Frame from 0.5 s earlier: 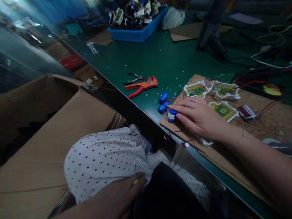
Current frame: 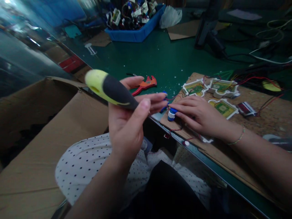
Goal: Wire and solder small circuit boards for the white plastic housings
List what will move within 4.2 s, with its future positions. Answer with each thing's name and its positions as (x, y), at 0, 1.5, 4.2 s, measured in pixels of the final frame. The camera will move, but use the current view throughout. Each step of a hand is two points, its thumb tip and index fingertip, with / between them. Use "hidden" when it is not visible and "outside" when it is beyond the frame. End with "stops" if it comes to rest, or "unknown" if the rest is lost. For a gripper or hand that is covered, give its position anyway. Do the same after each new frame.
yellow and black screwdriver: (122, 96) (141, 102) (135, 111)
left hand: (147, 98)/(140, 80) (147, 85)/(154, 101) (137, 93)/(152, 113)
right hand: (180, 116)/(168, 106) (178, 118)/(164, 111) (177, 120)/(172, 113)

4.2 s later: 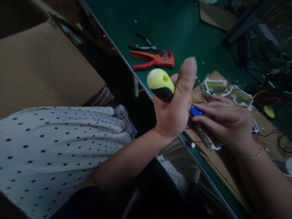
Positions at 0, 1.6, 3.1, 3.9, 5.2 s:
yellow and black screwdriver: (164, 89) (173, 100) hidden (173, 100) hidden
left hand: (196, 56)/(188, 101) (199, 70)/(187, 109) unknown
right hand: (194, 118)/(194, 109) (193, 121)/(199, 110) (192, 121)/(200, 112) (194, 119)/(198, 107) (194, 119)/(199, 106)

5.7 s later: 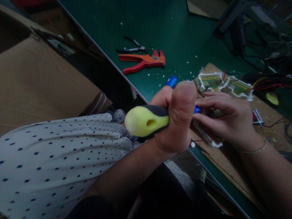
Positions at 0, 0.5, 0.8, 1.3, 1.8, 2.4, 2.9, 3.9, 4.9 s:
yellow and black screwdriver: (156, 119) (151, 105) (148, 96) (153, 100) (145, 94) (146, 93) (143, 89) (142, 86) (144, 93)
blue battery with white label: (197, 109) (191, 110) stops
right hand: (190, 117)/(192, 106) (191, 117)/(190, 104) (192, 118)/(189, 103) (192, 117)/(189, 102) (194, 118)/(187, 104) stops

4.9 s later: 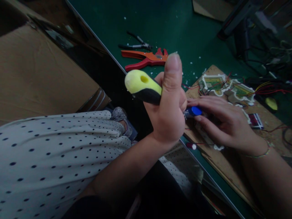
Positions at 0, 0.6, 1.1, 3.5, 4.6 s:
yellow and black screwdriver: (150, 91) (162, 103) hidden (177, 48) (172, 52)
blue battery with white label: (194, 111) (193, 110) (190, 105) hidden hidden
left hand: (175, 55)/(174, 103) (191, 62)/(182, 112) unknown
right hand: (197, 121)/(189, 105) (197, 120)/(190, 104) (212, 112)/(206, 92) unknown

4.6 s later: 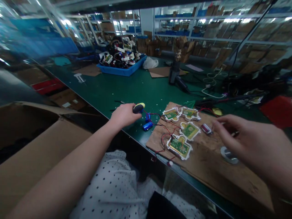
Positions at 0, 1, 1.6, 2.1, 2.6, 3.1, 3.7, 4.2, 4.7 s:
yellow and black screwdriver: (138, 109) (180, 161) (154, 136) (133, 116) (117, 111) (105, 110) (130, 104) (146, 105) (149, 106)
maroon and white battery: (206, 129) (206, 132) (200, 149) (185, 152) (219, 141) (229, 134) stops
circuit board in white housing: (179, 147) (180, 146) (160, 128) (158, 126) stops
left hand: (140, 114)/(136, 112) (171, 151)/(177, 150) (149, 132)/(159, 121) (149, 113)/(150, 126) (133, 102)/(139, 120) (123, 104)/(125, 116) (134, 106)/(134, 108) (148, 109)/(146, 107) (151, 111)/(149, 108)
right hand: (213, 127)/(215, 128) (210, 134)/(214, 135) (206, 143)/(207, 151) (190, 147)/(191, 155) (221, 135)/(219, 136) (189, 106)/(190, 104) (156, 107)/(157, 106) (158, 106)/(158, 102) (164, 95)/(166, 92)

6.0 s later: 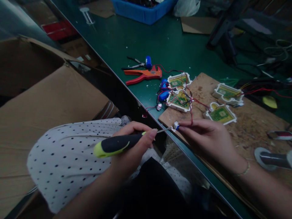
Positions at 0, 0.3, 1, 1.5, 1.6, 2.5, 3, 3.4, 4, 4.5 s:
yellow and black screwdriver: (125, 143) (131, 135) (140, 149) (139, 146) (141, 147) (143, 149) (135, 147) (144, 152) (144, 152) (135, 145)
left hand: (155, 129)/(153, 133) (157, 122)/(157, 131) (171, 132)/(166, 137) (169, 128)/(165, 135) (169, 127)/(167, 135) (173, 128)/(166, 138) (166, 127)/(161, 135) (174, 129)/(170, 136) (174, 128)/(168, 136) (171, 121)/(164, 133)
right hand: (181, 130)/(179, 123) (182, 132)/(177, 126) (181, 133)/(179, 130) (182, 133)/(179, 129) (182, 132)/(179, 128) (183, 134)/(179, 129) (182, 134)/(179, 128) (183, 134)/(179, 129) (183, 133)/(179, 128) (185, 134)/(179, 126)

